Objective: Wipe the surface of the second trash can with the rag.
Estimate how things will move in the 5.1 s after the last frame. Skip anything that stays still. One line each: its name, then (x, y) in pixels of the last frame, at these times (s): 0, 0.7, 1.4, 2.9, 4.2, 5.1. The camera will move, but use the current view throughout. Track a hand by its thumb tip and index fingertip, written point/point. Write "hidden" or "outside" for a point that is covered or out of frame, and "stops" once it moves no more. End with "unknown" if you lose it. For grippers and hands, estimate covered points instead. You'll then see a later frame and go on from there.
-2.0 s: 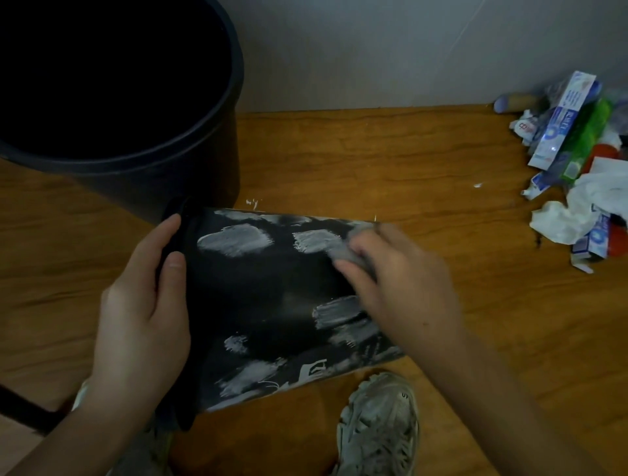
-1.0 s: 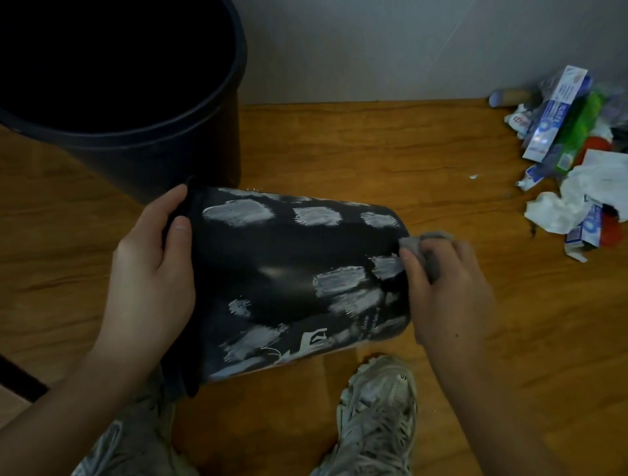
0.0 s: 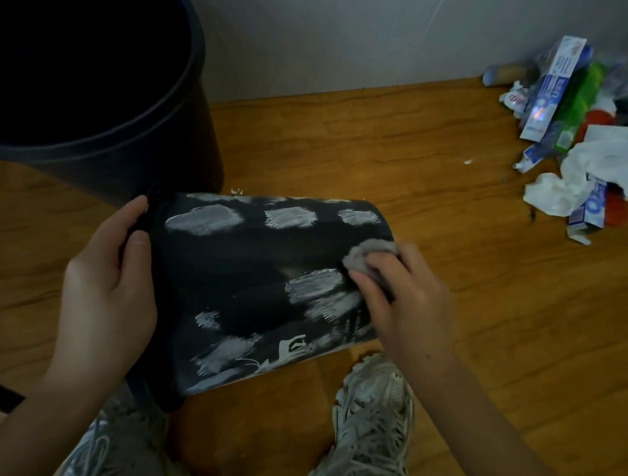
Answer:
gray rag: (368, 258) (364, 248) (332, 276) (276, 260) (340, 242) (298, 237)
right hand: (357, 266)/(363, 258) (353, 256)/(362, 249) (325, 285)/(331, 274) (256, 273)/(279, 262) (329, 248)/(338, 253) (287, 242)/(298, 246)

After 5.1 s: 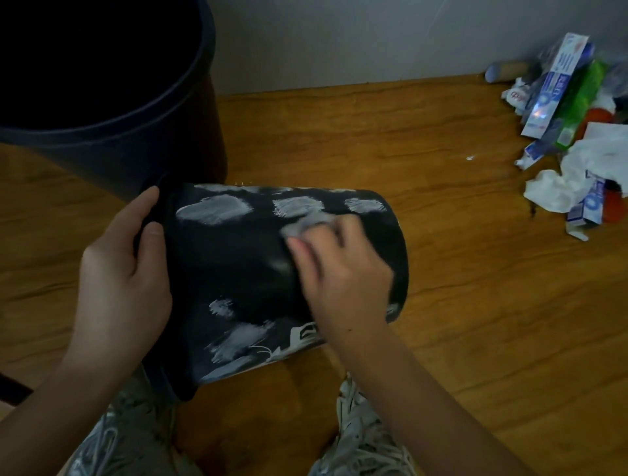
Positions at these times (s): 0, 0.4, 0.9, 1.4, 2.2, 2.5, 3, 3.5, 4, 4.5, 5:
small black trash can with white deer print: (278, 275) (281, 271) (282, 278) (277, 289) (278, 286) (273, 289) (271, 289) (275, 288) (278, 286) (282, 282) (285, 291)
gray rag: (309, 229) (420, 217) (348, 207) (297, 243) (232, 260) (257, 270) (229, 299) (271, 290) (229, 253) (272, 237) (221, 251)
left hand: (148, 218)/(148, 181) (154, 216)/(140, 170) (182, 253)/(171, 199) (188, 235)/(182, 184) (192, 233)/(188, 186) (179, 229)/(187, 183) (173, 232)/(183, 186) (176, 228)/(182, 184) (178, 226)/(185, 183) (182, 218)/(190, 178) (164, 215)/(175, 180)
right hand: (298, 233)/(308, 238) (405, 213)/(410, 224) (333, 206)/(343, 208) (263, 267)/(281, 221) (208, 265)/(222, 248) (235, 273)/(242, 263) (213, 303)/(219, 303) (254, 288)/(255, 284) (233, 280)/(229, 257) (261, 251)/(270, 246) (210, 275)/(215, 247)

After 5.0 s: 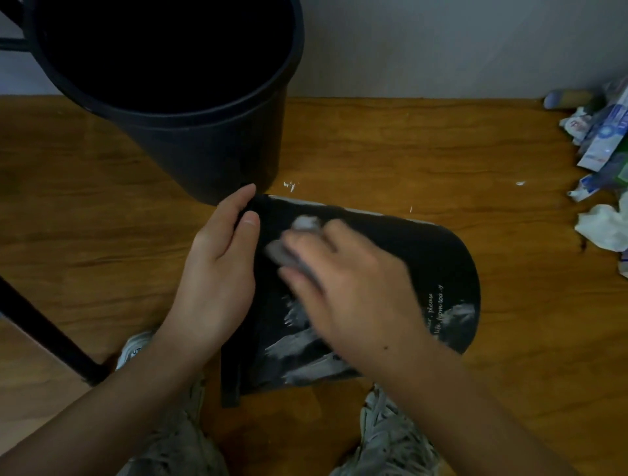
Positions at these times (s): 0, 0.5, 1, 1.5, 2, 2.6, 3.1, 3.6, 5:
small black trash can with white deer print: (345, 292) (347, 279) (344, 280) (342, 279) (343, 275) (342, 277) (344, 280) (343, 279) (340, 288)
gray rag: (292, 245) (352, 213) (318, 236) (288, 257) (287, 288) (280, 193) (319, 246) (300, 249) (278, 297)
left hand: (246, 205)/(255, 174) (259, 244)/(252, 193) (256, 246)/(251, 198) (253, 247)/(249, 197) (248, 235)/(243, 186) (249, 245)/(243, 197) (251, 247)/(244, 197) (251, 241)/(241, 194) (241, 203)/(233, 169)
right hand: (282, 267)/(285, 241) (345, 218)/(344, 203) (307, 252)/(307, 225) (277, 276)/(273, 254) (276, 300)/(276, 296) (265, 200)/(262, 194) (313, 256)/(308, 239) (295, 257)/(292, 243) (266, 311)/(267, 306)

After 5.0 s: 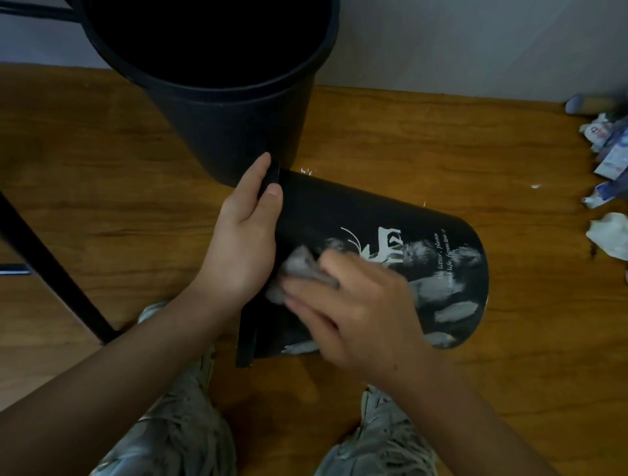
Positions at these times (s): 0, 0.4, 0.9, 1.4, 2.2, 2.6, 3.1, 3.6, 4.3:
small black trash can with white deer print: (359, 269) (362, 267) (361, 267) (361, 269) (363, 274) (363, 277) (364, 276) (365, 276) (365, 283)
gray rag: (301, 271) (326, 241) (351, 224) (329, 230) (409, 257) (401, 275) (406, 284) (431, 277) (397, 256)
left hand: (271, 179)/(263, 147) (274, 180)/(266, 148) (273, 181)/(265, 148) (275, 186)/(267, 153) (280, 196)/(283, 164) (278, 202)/(285, 173) (278, 204)/(289, 172) (281, 204)/(290, 173) (278, 212)/(290, 179)
right hand: (290, 282)/(290, 279) (321, 250)/(317, 240) (345, 228)/(342, 219) (322, 239)/(317, 229) (401, 261)/(396, 246) (395, 284)/(388, 267) (396, 293)/(388, 281) (423, 286)/(413, 273) (395, 261)/(387, 253)

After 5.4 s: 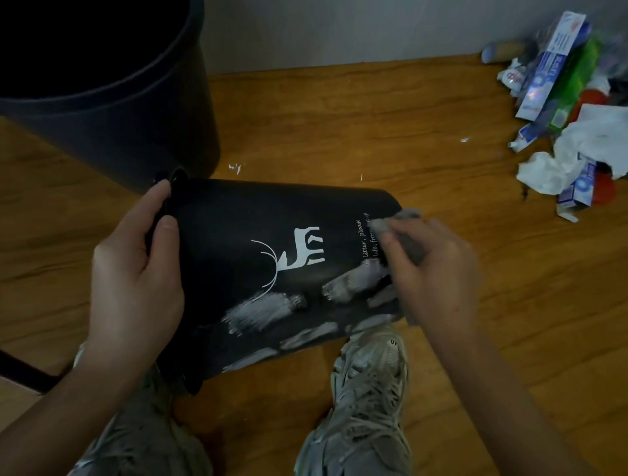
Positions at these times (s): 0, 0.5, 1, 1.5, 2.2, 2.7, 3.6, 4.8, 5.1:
small black trash can with white deer print: (285, 270) (280, 258) (282, 266) (281, 267) (282, 268) (288, 245) (266, 265) (268, 269) (268, 271)
gray rag: (400, 234) (390, 235) (400, 207) (413, 212) (408, 224) (407, 195) (388, 200) (354, 222) (329, 239)
left hand: (169, 215)/(171, 177) (163, 192)/(176, 159) (170, 199)/(178, 164) (168, 203)/(173, 168) (171, 200)/(176, 166) (186, 212)/(177, 171) (151, 196)/(153, 159) (155, 213)/(154, 173) (153, 215)/(152, 175)
right hand: (383, 229)/(381, 221) (379, 237)/(376, 227) (382, 197)/(383, 199) (393, 200)/(391, 201) (391, 217)/(387, 213) (392, 184)/(388, 180) (371, 188)/(369, 188) (343, 223)/(341, 215) (323, 245)/(319, 235)

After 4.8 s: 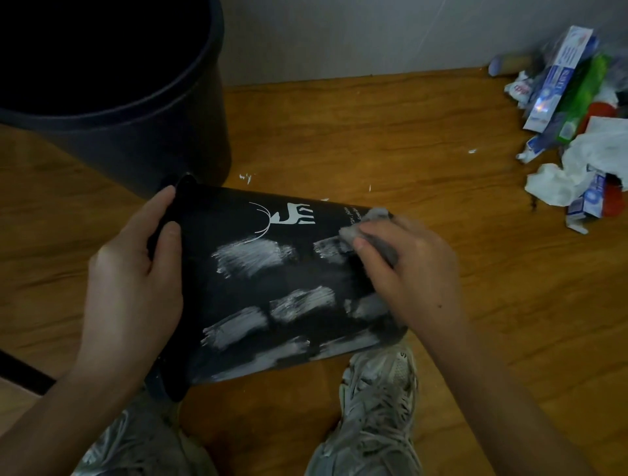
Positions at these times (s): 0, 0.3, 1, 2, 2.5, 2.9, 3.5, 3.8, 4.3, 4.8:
gray rag: (367, 235) (343, 252) (329, 251) (326, 233) (342, 239) (353, 237) (407, 228) (314, 222) (420, 242) (406, 223)
right hand: (357, 236)/(354, 228) (337, 258)/(332, 248) (324, 258)/(318, 247) (318, 241)/(316, 232) (332, 242)/(331, 236) (340, 242)/(339, 239) (384, 219)/(385, 222) (307, 221)/(307, 225) (406, 233)/(405, 229) (388, 215)/(390, 213)

